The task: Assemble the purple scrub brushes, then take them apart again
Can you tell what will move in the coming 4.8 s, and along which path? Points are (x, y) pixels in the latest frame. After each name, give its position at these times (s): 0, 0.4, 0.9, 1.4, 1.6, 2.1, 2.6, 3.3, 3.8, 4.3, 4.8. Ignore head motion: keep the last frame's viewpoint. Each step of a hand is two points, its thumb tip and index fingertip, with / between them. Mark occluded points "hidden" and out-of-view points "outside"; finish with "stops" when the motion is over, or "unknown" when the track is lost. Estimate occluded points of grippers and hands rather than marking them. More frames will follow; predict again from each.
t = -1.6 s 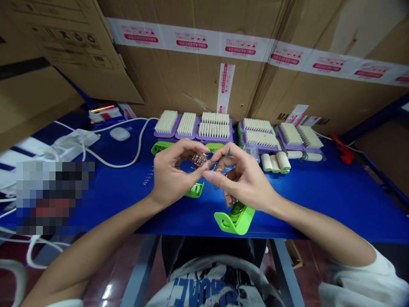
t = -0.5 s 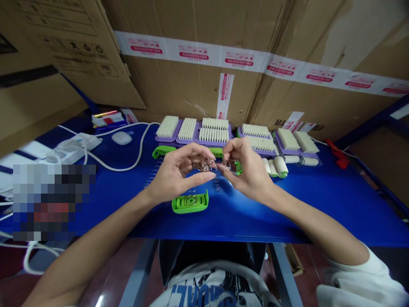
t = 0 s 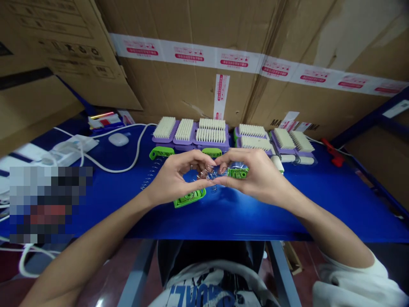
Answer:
green end cap with spring: (190, 198) (187, 200) (188, 197) (192, 195) (191, 197) (195, 198) (190, 198) (186, 204) (187, 206) (180, 200) (175, 198)
green end cap with spring: (238, 173) (240, 172) (241, 173) (239, 183) (252, 202) (239, 176) (240, 174) (241, 171) (240, 173) (241, 186) (224, 226)
left hand: (216, 183)/(214, 168) (210, 178)/(212, 161) (211, 177)/(212, 159) (213, 177)/(218, 161) (212, 175)/(216, 161) (212, 175)/(212, 160) (210, 170)/(209, 157) (207, 168)/(207, 157) (205, 169)/(207, 158) (197, 159)/(194, 148) (197, 160)/(193, 153)
right hand: (210, 180)/(214, 171) (208, 170)/(214, 176) (213, 170)/(213, 163) (213, 177)/(213, 166) (210, 178)/(211, 171) (210, 174)/(209, 170) (211, 169)/(208, 163) (212, 166)/(208, 159) (212, 170)/(215, 170) (213, 163)/(233, 158) (195, 189)/(209, 183)

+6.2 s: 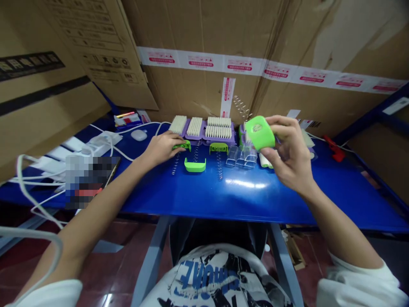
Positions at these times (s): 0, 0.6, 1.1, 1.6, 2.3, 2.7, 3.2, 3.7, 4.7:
green end cap with spring: (259, 133) (208, 168) (216, 147) (209, 138) (206, 143) (203, 145) (206, 145) stops
left hand: (185, 148)/(187, 146) (188, 148)/(190, 145) (197, 160)/(197, 148) (198, 147)/(198, 141) (201, 158)/(200, 159) (202, 159)/(200, 161) (201, 159)/(199, 152) (203, 158)/(199, 154) (201, 157)/(201, 156)
right hand: (260, 150)/(261, 133) (209, 172)/(207, 167) (214, 155)/(213, 142) (204, 143)/(202, 135) (208, 144)/(202, 138) (209, 141)/(201, 141) (212, 138)/(202, 136) (203, 145)/(200, 143) (215, 131)/(209, 128)

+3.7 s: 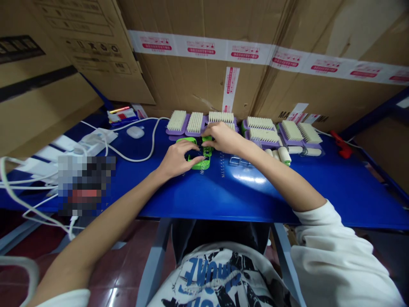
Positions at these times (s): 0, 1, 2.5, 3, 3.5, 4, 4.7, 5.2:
purple scrub brush: (260, 124) (260, 124) (260, 124) (259, 125) (262, 125) hidden (278, 143) (246, 167)
green end cap with spring: hidden hidden hidden hidden hidden (277, 124) (299, 127) (299, 169)
left hand: (205, 157)/(200, 153) (203, 156)/(202, 155) (186, 123)/(174, 113) (181, 120)/(172, 113) (199, 111)/(183, 91) (251, 140)/(252, 83) (242, 152)/(260, 109) (225, 166)/(242, 139)
right hand: (205, 143)/(202, 141) (218, 128)/(211, 124) (257, 123)/(254, 118) (246, 128)/(239, 121) unknown

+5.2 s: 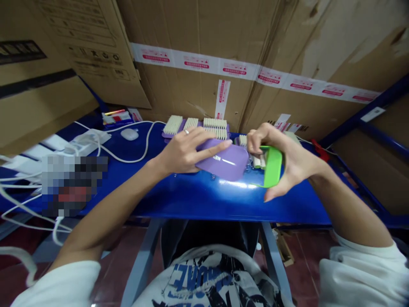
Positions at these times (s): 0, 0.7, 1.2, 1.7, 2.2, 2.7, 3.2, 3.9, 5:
purple scrub brush: (222, 159) (170, 106) (185, 117) (117, 88) (151, 107) (170, 112) (182, 121) (253, 119) (227, 112)
green end cap with spring: (272, 166) (214, 190) (211, 188) stops
clear plastic cover: hidden (182, 137) (202, 152) (257, 136) (232, 154) (232, 150) stops
small white and green lint roller: hidden (183, 135) (201, 150) (156, 112) (173, 128) (194, 134) (203, 130) (278, 99) (271, 152)
left hand: (214, 166)/(229, 142) (163, 100)/(180, 98) (183, 115)/(189, 115) (115, 85)/(133, 86) (148, 100)/(155, 103) (167, 108)/(172, 108) (174, 109)/(195, 121) (271, 125)/(260, 93) (236, 113)/(222, 77)
right hand: (258, 200)/(257, 154) (206, 209)/(203, 189) (205, 143)/(215, 125) (236, 146)/(242, 122) (228, 162)/(225, 146) (202, 164)/(207, 112) (197, 134)/(195, 122) (264, 104)/(258, 85) (265, 156)/(266, 138)

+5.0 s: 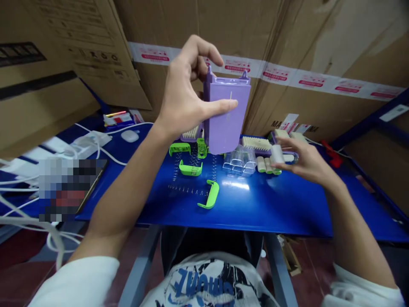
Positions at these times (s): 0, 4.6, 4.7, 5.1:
purple scrub brush: (226, 113) (247, 133) stops
purple scrub brush: (256, 145) (256, 145) (258, 145) (273, 123)
left hand: (237, 114)/(221, 73) (199, 100)/(202, 94) (201, 101)/(204, 97) (211, 103)/(214, 95)
right hand: (270, 160)/(271, 140) (255, 155)/(245, 137) (256, 155)/(246, 138) (257, 136)/(258, 113)

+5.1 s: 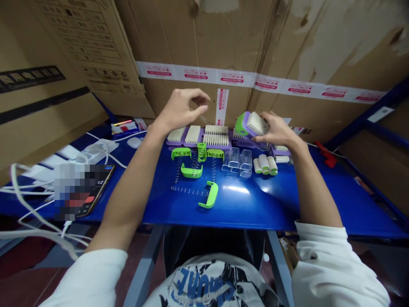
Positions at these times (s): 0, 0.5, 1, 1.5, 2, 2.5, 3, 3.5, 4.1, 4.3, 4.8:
purple scrub brush: (255, 127) (237, 118) (235, 125) (223, 103) (239, 120) (290, 112) (275, 118) (262, 124) (257, 129) (246, 131) (174, 110)
green end cap with spring: (240, 126) (219, 117) (212, 113) (191, 97) (203, 112) (177, 132) (166, 192) (159, 196) (169, 194) stops
clear plastic cover: hidden hidden hidden (251, 123) (276, 137) (307, 138) (294, 139) (282, 141) (279, 143) (273, 146) (305, 135)
left hand: (209, 111)/(212, 104) (225, 129)/(239, 100) (225, 133)/(231, 94) (221, 114)/(210, 92) (233, 130)/(223, 103) (187, 146)/(185, 116) (177, 201)/(179, 173) (167, 206)/(167, 181) (177, 203)/(181, 182) (195, 187)/(189, 153) (174, 122)/(159, 103)
right hand: (252, 139)/(253, 118) (229, 131)/(238, 109) (225, 143)/(230, 116) unknown

